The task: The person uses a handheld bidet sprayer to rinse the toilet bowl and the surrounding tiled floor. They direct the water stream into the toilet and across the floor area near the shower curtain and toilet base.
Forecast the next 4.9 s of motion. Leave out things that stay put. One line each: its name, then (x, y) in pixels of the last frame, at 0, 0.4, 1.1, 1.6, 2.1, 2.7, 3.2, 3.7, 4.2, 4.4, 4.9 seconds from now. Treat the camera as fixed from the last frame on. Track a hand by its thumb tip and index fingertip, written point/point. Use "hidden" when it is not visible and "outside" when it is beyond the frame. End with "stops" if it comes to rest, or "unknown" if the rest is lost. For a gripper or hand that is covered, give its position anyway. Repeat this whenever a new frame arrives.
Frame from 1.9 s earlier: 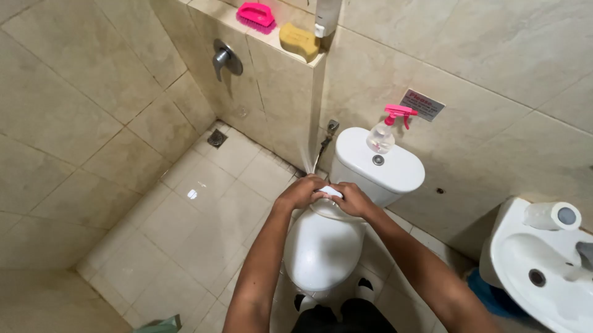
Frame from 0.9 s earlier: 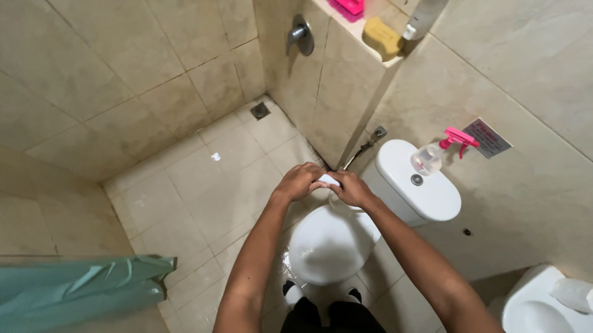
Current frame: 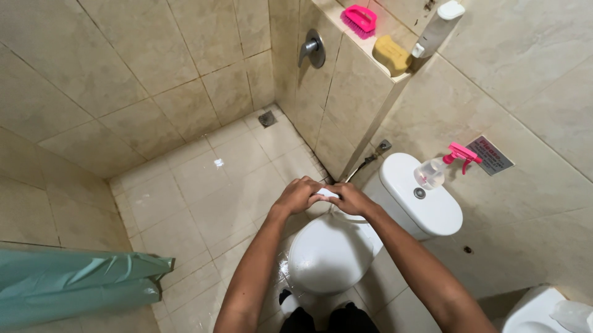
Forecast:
white handheld bidet sprayer: (327, 193) (326, 193) (323, 188) (320, 175) (315, 164) (318, 162) (325, 175) (341, 180) (366, 185) (374, 189) (378, 191)
left hand: (324, 199)/(326, 190) (323, 200)/(325, 190) (320, 193)/(322, 185) (318, 182)/(316, 170) (312, 173)/(309, 159) (315, 170)/(312, 157) (323, 182)/(321, 170) (336, 186)/(333, 179) (362, 190)/(359, 182) (369, 193)/(371, 185) (372, 195)/(374, 186)
right hand: (325, 199)/(320, 187) (325, 200)/(320, 187) (320, 193)/(317, 182) (321, 180)/(315, 167) (313, 170)/(310, 154) (315, 168)/(312, 155) (324, 181)/(319, 167) (336, 185)/(333, 174) (361, 190)/(359, 178) (370, 194)/(368, 184) (373, 196)/(371, 186)

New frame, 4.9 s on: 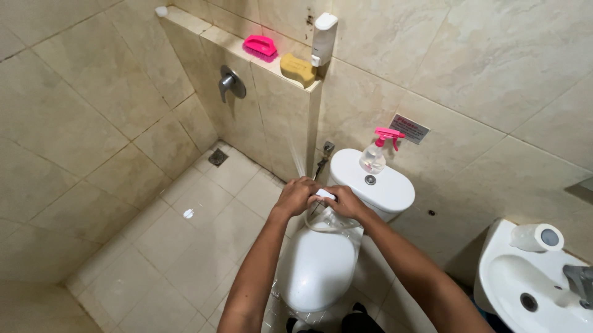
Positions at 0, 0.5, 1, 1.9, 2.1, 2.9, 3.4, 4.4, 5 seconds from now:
white handheld bidet sprayer: (325, 194) (306, 187) (295, 189) (288, 186) (283, 186) (274, 182) (270, 179) (216, 220) (193, 239)
left hand: (320, 200)/(320, 191) (303, 194)/(298, 188) (293, 195)/(287, 188) (289, 193)/(281, 185) (284, 193)/(276, 188) (275, 190)/(265, 181) (272, 187)/(262, 177) (221, 229)/(207, 223) (200, 245)/(183, 244)
right hand: (323, 200)/(318, 191) (303, 193)/(299, 183) (293, 195)/(287, 184) (288, 191)/(279, 185) (282, 192)/(273, 185) (272, 188)/(265, 179) (270, 184)/(262, 175) (219, 223)/(205, 216) (198, 242)/(182, 239)

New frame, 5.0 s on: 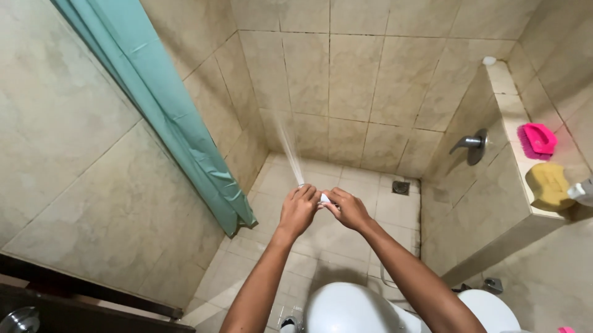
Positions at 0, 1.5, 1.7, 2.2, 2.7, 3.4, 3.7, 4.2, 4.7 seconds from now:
white handheld bidet sprayer: (325, 199) (314, 210) (313, 211) (315, 208) (315, 204) (307, 196) (303, 196) (301, 196) (297, 194)
left hand: (323, 206)/(319, 194) (311, 216)/(310, 206) (308, 218)/(309, 207) (311, 216)/(310, 204) (311, 215)/(309, 200) (303, 204)/(299, 193) (299, 206)/(296, 193) (295, 206)/(294, 193) (293, 204)/(290, 193)
right hand: (325, 205)/(322, 193) (313, 215)/(312, 208) (312, 216)/(311, 209) (318, 215)/(315, 204) (317, 209)/(314, 199) (306, 202)/(305, 193) (304, 202)/(300, 191) (301, 202)/(296, 191) (296, 201)/(293, 190)

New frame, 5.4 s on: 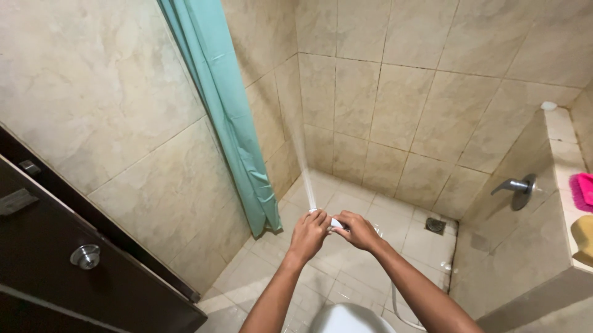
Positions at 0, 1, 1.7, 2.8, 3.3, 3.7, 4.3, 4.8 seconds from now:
white handheld bidet sprayer: (335, 224) (353, 236) (355, 248) (394, 271) (391, 255) (388, 251) (390, 256) (400, 265)
left hand: (330, 233)/(329, 220) (347, 245)/(347, 233) (338, 255)/(348, 240) (383, 282)/(391, 262) (380, 269)/(388, 248) (376, 266)/(384, 244) (380, 271)/(386, 249) (386, 283)/(397, 260)
right hand: (334, 230)/(333, 220) (349, 242)/(347, 234) (347, 255)/(345, 244) (387, 280)/(390, 262) (384, 266)/(386, 248) (382, 260)/(383, 243) (382, 270)/(386, 248) (390, 278)/(397, 267)

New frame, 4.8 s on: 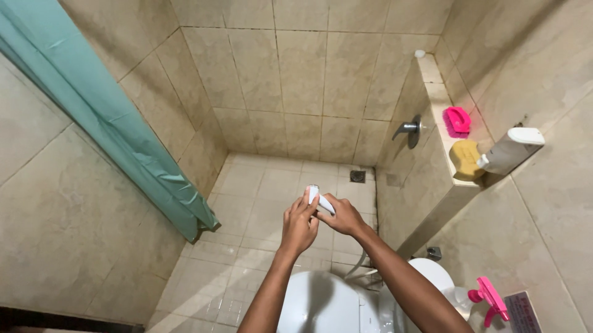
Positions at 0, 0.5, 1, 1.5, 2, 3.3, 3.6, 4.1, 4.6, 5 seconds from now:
white handheld bidet sprayer: (322, 200) (340, 204) (350, 197) (350, 188) (328, 189) (276, 196) (272, 197) (279, 198) (296, 200) (322, 204)
left hand: (314, 219)/(318, 196) (327, 222)/(336, 198) (335, 219)/(346, 193) (336, 211)/(346, 185) (316, 213)/(322, 186) (273, 222)/(269, 195) (269, 223)/(266, 197) (276, 224)/(273, 198) (290, 226)/(289, 199) (315, 229)/(317, 203)
right hand: (316, 214)/(320, 202) (333, 215)/(338, 203) (343, 209)/(347, 196) (344, 200)/(347, 184) (322, 201)/(324, 187) (276, 210)/(274, 195) (272, 214)/(271, 197) (279, 214)/(279, 199) (292, 216)/(294, 201) (318, 220)/(320, 205)

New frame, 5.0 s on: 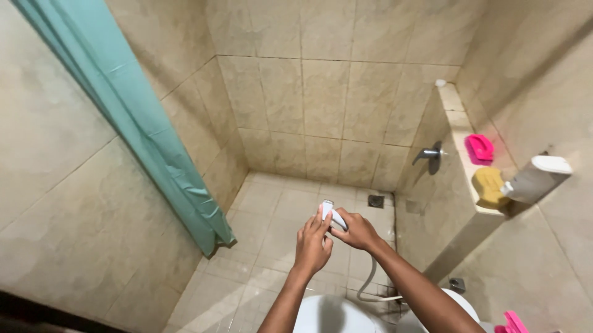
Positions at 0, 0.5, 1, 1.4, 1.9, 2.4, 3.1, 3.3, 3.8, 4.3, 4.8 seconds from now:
white handheld bidet sprayer: (335, 215) (369, 218) (388, 220) (381, 218) (370, 215) (343, 209) (308, 206) (300, 209) (294, 221) (306, 225) (330, 227)
left hand: (327, 239)/(330, 213) (359, 241)/(365, 215) (376, 243)/(384, 215) (370, 241)/(372, 210) (360, 239)/(360, 208) (335, 233)/(332, 204) (306, 230)/(298, 203) (300, 233)/(289, 206) (292, 243)/(282, 217) (302, 246)/(293, 219) (327, 251)/(320, 221)
right hand: (331, 230)/(333, 215) (363, 231)/(368, 220) (382, 232)/(386, 218) (376, 229)/(379, 215) (365, 227)/(366, 212) (340, 222)/(341, 208) (310, 220)/(308, 204) (303, 222)/(298, 207) (295, 234)/(287, 220) (303, 240)/(302, 230) (327, 240)/(329, 221)

